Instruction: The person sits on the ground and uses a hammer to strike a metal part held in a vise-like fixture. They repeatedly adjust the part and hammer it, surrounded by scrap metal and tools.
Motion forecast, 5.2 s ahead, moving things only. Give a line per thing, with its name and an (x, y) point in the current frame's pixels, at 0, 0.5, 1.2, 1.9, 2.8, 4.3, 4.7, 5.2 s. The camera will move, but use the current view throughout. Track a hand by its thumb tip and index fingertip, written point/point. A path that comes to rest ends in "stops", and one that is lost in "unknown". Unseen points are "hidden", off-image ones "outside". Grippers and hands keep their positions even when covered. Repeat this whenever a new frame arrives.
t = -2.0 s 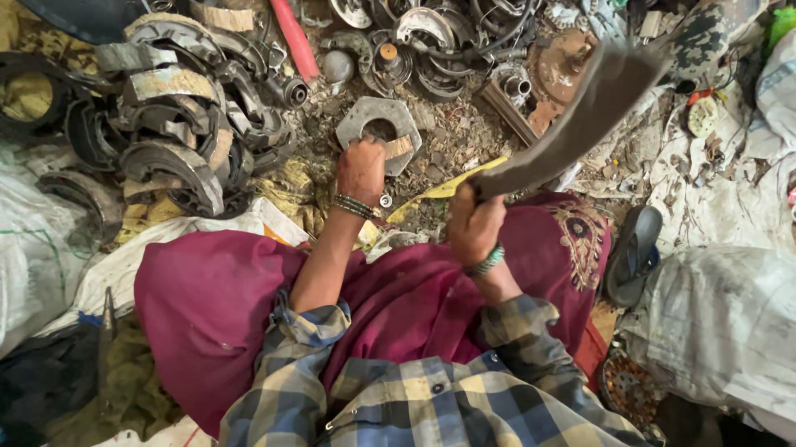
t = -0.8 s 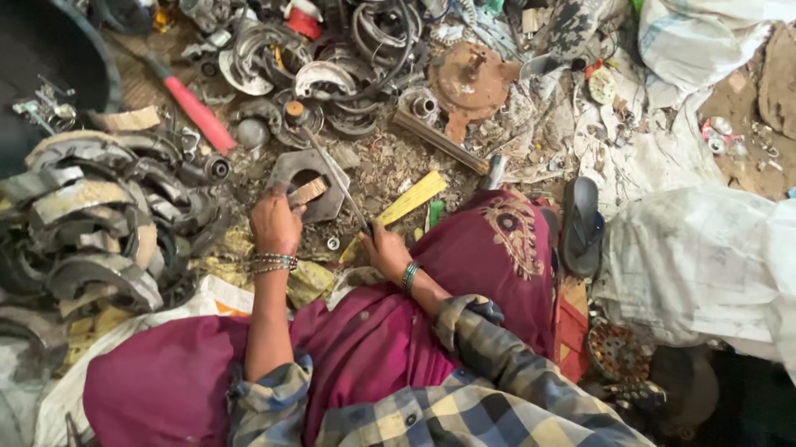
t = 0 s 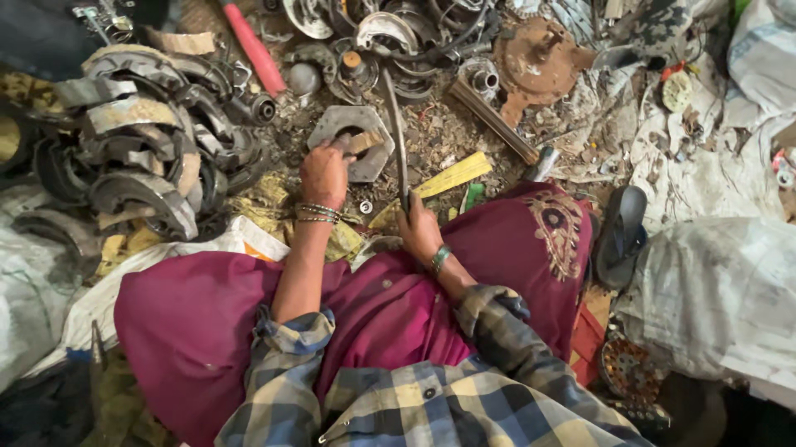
curved metal cleaver: (399, 139) (425, 134) (460, 111) (469, 132) (467, 104) (444, 117) (482, 120) (410, 149)
left hand: (351, 157)/(347, 138) (349, 157)/(345, 148) (350, 149)/(346, 161) (349, 161)/(348, 167) (350, 162)/(348, 166) (335, 159)/(334, 165) (350, 162)/(350, 163) (351, 150)/(352, 153)
right hand: (398, 210)/(408, 195) (412, 196)/(422, 184) (433, 200)/(437, 186) (418, 190)/(421, 189) (441, 186)/(438, 187) (428, 189)/(431, 190) (429, 202)/(426, 196) (404, 190)/(409, 195)

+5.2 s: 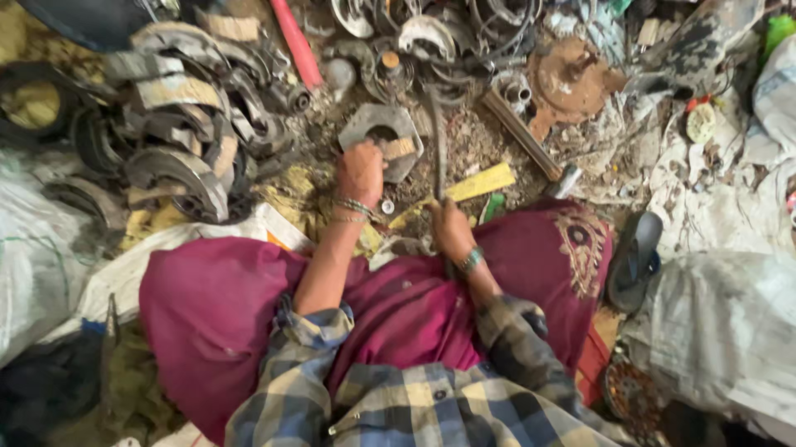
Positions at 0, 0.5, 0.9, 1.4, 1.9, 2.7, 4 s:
curved metal cleaver: (439, 154) (432, 153) (458, 137) (493, 149) (493, 148) (448, 111) (444, 179)
left hand: (381, 149)/(381, 153) (379, 159)/(375, 160) (380, 161)/(376, 163) (381, 164)/(377, 168) (381, 163)/(378, 165) (372, 157)/(374, 160) (389, 154)/(380, 142)
right hand: (429, 194)/(433, 199) (427, 201)/(435, 201) (438, 199)/(440, 201) (442, 200)/(442, 200) (448, 201)/(445, 198) (440, 189)/(442, 191) (442, 201)/(452, 196)

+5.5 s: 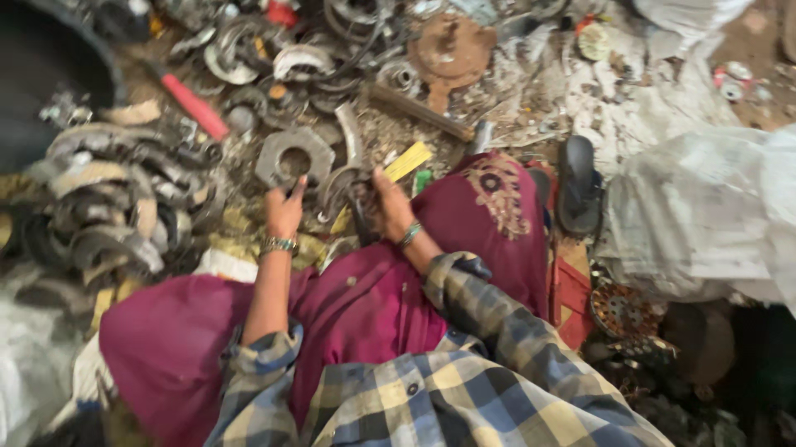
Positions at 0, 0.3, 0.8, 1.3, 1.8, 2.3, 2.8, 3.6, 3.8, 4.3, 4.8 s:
curved metal cleaver: (354, 155) (354, 155) (354, 155) (354, 155) (344, 158) (347, 157) (351, 125) (301, 144) (328, 114) (322, 104) (316, 125)
brake shoe with tan lining: (341, 181) (354, 162) (342, 155) (304, 149) (291, 150) (294, 155) (292, 159) stops
left hand: (305, 178)/(304, 183) (312, 177)/(319, 190) (323, 180)/(331, 173) (303, 167)/(300, 158) (279, 156)/(292, 157) (271, 144)/(284, 171) (271, 152)/(276, 184) (276, 155)/(281, 192) stops
right hand: (377, 173)/(367, 182) (394, 163)/(382, 166) (390, 154)/(378, 143) (351, 179)/(359, 173) (343, 209)/(364, 188) (348, 192)/(348, 195) (334, 192)/(345, 182) (343, 198)/(347, 183) (345, 190)/(357, 177) (344, 186)/(352, 175) (346, 195)/(355, 178)

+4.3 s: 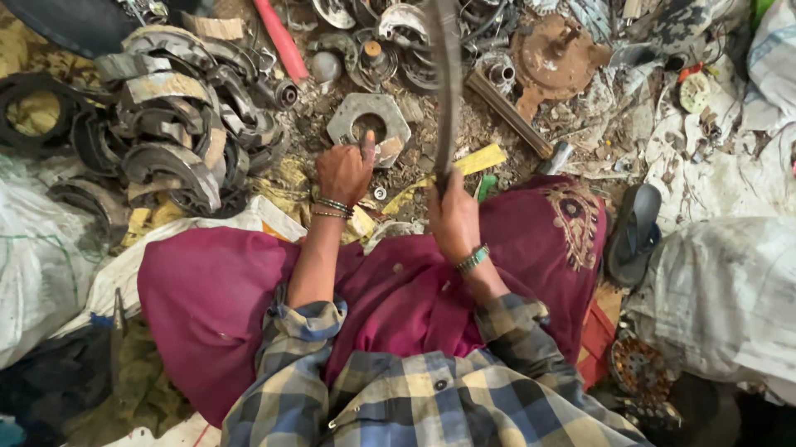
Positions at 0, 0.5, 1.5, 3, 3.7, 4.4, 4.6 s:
curved metal cleaver: (449, 99) (424, 115) (429, 153) (514, 147) (415, 124) (496, 91) (477, 128)
brake shoe with tan lining: (387, 149) (383, 146) (379, 143) (379, 127) (378, 127) (381, 130) (381, 133)
left hand: (372, 135)/(358, 166) (370, 135)/(354, 167) (384, 144)/(364, 132) (354, 138)/(360, 118) (359, 138)/(363, 124) (360, 141)/(365, 127) (361, 144)/(365, 129)
right hand: (433, 188)/(446, 180) (425, 194)/(439, 179) (410, 197)/(416, 190) (436, 192)/(452, 173) (418, 186)/(427, 174) (454, 178)/(462, 169) (432, 180)/(436, 177)

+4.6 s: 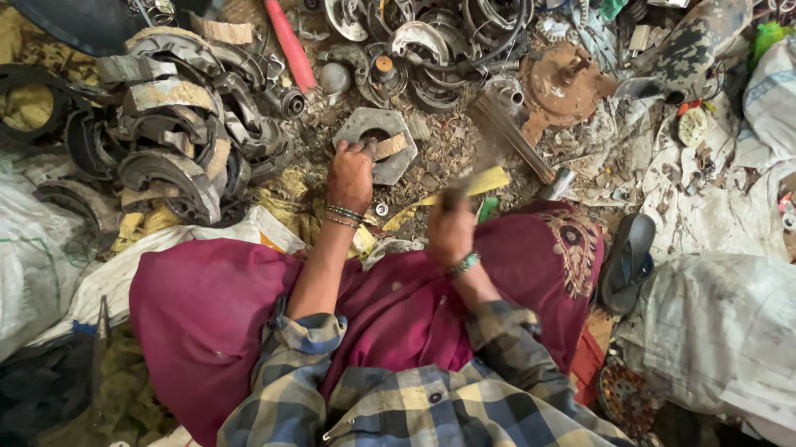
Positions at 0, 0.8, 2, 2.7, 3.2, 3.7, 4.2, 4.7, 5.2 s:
curved metal cleaver: (485, 149) (466, 117) (508, 136) (430, 128) (431, 155) stops
brake shoe with tan lining: (388, 147) (386, 145) (393, 147) (401, 139) (406, 147) (428, 150) (419, 147) (412, 159) (412, 162)
left hand: (367, 157)/(372, 141) (367, 155)/(373, 141) (368, 157)/(373, 139) (381, 153)/(387, 129) (394, 161)/(404, 139) (405, 153)/(407, 138) (405, 150)/(396, 144) (401, 163)/(396, 165) (397, 164)/(396, 165)
right hand: (436, 197)/(440, 194) (448, 195)/(459, 188) (438, 193)/(448, 190) (426, 190)/(439, 182) (420, 198)/(434, 197) (443, 172)/(456, 153) (427, 156)/(421, 153) stops

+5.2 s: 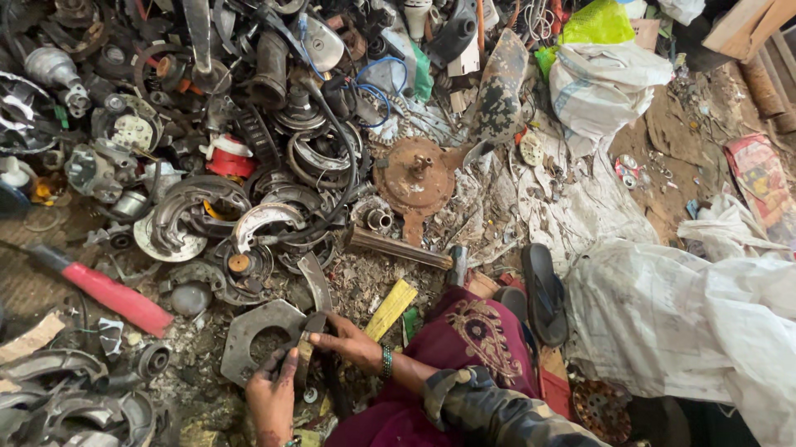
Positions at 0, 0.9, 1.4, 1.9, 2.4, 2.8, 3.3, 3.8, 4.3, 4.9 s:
left hand: (292, 353)/(292, 348) (305, 347)/(293, 346) (300, 342)/(293, 345) (309, 349)/(292, 347) (297, 353)/(294, 350) (294, 353)/(294, 345) (301, 340)/(299, 331) (299, 330)/(292, 335) (312, 347)/(286, 330) (297, 340)/(283, 337)
right hand: (314, 338)/(306, 319) (316, 336)/(313, 314) (317, 334)/(318, 312) (316, 337)/(319, 311) (316, 338)/(322, 313) (318, 333)/(320, 309) (319, 328)/(311, 319) (313, 345)/(309, 319) (327, 339)/(313, 322) (319, 342)/(315, 327)

